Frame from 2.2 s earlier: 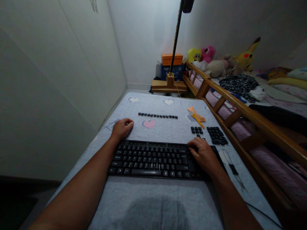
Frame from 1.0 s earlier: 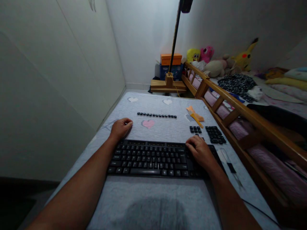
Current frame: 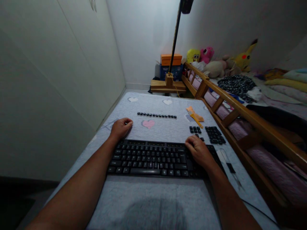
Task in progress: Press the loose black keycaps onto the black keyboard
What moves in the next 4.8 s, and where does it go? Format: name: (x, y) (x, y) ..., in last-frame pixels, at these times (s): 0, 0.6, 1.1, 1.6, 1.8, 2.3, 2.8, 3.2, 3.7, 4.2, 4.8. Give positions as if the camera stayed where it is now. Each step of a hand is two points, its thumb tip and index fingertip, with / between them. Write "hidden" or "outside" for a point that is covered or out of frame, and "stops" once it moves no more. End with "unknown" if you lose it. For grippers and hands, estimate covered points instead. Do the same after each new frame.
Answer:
small black keycap: (175, 117) (175, 117) (175, 117) (175, 117) (175, 117) (175, 117) (175, 117) (176, 116) (176, 117) (179, 134) (181, 143)
right hand: (186, 143)/(186, 146) (186, 143)/(186, 146) (186, 143)/(186, 147) (186, 143)/(186, 147) (186, 144)/(187, 146) (190, 138)/(189, 140) (178, 121)/(176, 117) (177, 118)/(176, 114) (178, 117)/(176, 117) (181, 135)/(180, 135) (183, 145)/(182, 145)

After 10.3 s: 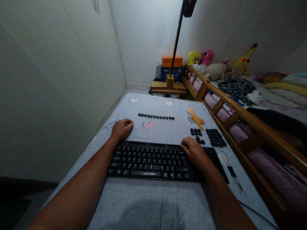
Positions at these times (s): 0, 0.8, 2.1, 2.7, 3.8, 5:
small black keycap: (173, 118) (173, 118) (173, 118) (173, 118) (173, 118) (180, 146)
right hand: (182, 145)/(182, 149) (181, 145)/(182, 149) (182, 144)/(181, 148) (180, 132)/(179, 132) (174, 119)/(173, 117) (182, 148)/(180, 148)

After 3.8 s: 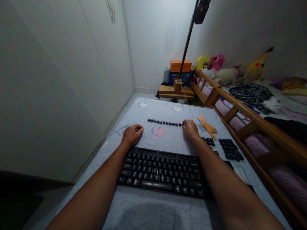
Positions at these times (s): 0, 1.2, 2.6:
small black keycap: (183, 125) (192, 157) (190, 157)
right hand: (184, 126)/(182, 124) (194, 159)/(192, 158) (193, 159)/(190, 158)

